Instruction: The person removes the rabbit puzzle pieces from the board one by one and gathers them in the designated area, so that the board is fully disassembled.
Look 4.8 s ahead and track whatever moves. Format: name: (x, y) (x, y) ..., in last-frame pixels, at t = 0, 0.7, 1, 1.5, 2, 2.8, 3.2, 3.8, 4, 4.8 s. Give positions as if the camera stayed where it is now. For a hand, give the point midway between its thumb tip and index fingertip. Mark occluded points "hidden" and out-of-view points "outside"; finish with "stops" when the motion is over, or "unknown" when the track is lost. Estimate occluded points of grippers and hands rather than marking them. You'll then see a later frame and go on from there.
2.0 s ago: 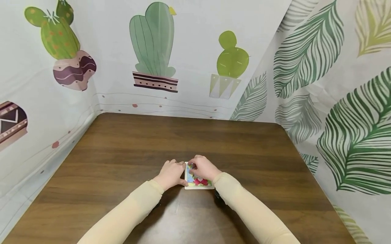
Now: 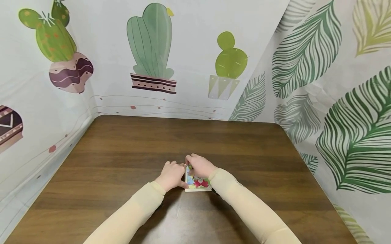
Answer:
blue puzzle piece with yellow sun: (190, 167) (192, 168) (193, 168) (203, 166) (213, 168) (220, 167) stops
right hand: (188, 170) (191, 166) (193, 165) (203, 163) (214, 164) (220, 164) (220, 165) (213, 164) (208, 165) (194, 172)

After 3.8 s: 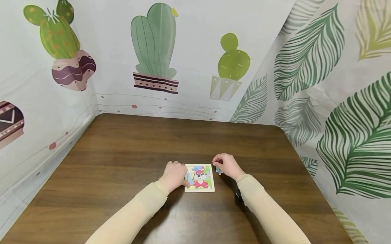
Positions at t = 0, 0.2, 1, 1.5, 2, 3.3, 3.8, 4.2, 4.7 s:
blue and pink puzzle piece: (198, 169) (198, 169) (198, 169) (198, 169) (198, 168) (199, 168) (200, 167) (199, 167) (207, 169)
right hand: (214, 165) (209, 166) (195, 173) (194, 172) (195, 172) (196, 170) (199, 169) (200, 165) (208, 166)

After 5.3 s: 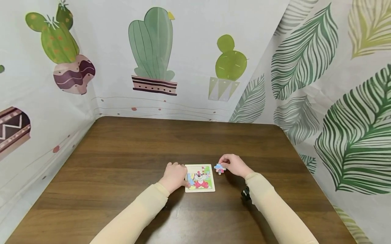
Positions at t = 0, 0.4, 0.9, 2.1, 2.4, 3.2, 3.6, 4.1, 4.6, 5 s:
blue and pink puzzle piece: (220, 167) (229, 168) (234, 170) stops
right hand: (221, 165) (230, 166) (235, 168) (231, 166) (225, 165) (207, 171) (204, 174) stops

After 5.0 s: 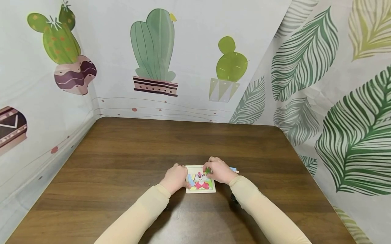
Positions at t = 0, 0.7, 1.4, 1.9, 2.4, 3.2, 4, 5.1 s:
green corner puzzle piece: (208, 171) (208, 171) (210, 171) (222, 170) (233, 171) (248, 172) stops
right hand: (206, 175) (206, 172) (210, 168) (222, 166) (233, 168) (248, 169) (247, 169) (219, 166)

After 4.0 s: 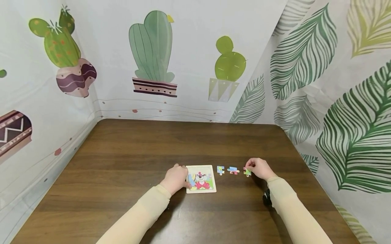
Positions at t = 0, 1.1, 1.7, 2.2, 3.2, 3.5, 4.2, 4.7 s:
right hand: (248, 169) (219, 166) (200, 171) (190, 174) stops

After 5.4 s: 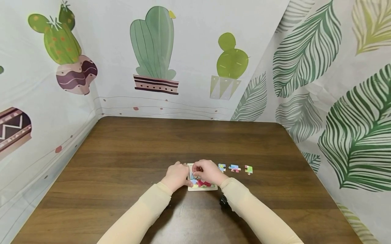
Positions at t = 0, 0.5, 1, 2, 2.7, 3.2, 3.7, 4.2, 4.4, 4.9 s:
blue puzzle piece with yellow rabbit ear: (194, 177) (195, 177) (200, 178) (226, 178) (225, 179) (224, 180) hidden hidden hidden hidden
right hand: (194, 175) (195, 175) (197, 174) (224, 175) (224, 176) (215, 174) (202, 173) (198, 175) stops

